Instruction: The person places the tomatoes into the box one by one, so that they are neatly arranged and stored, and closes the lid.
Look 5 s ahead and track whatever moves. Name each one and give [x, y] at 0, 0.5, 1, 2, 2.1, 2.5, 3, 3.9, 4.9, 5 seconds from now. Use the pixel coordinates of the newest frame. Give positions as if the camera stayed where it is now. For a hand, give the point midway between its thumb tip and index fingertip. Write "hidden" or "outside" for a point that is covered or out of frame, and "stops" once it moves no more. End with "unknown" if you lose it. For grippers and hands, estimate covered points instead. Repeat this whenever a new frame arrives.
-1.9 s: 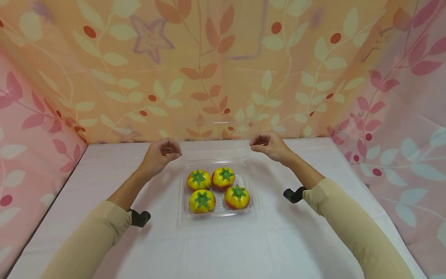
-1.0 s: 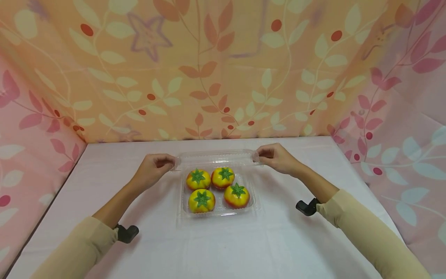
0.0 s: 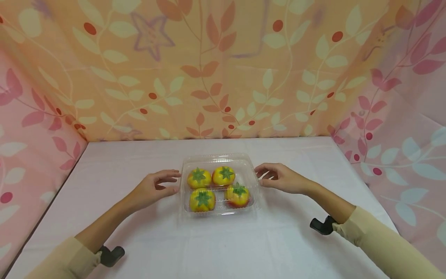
left hand: [178, 183] [178, 192] [179, 196] [179, 202] [179, 203] [180, 203] [180, 202] stops
right hand: [256, 179] [257, 184] [256, 197] [256, 212] [256, 212] [256, 213] [257, 213] [256, 210] stops

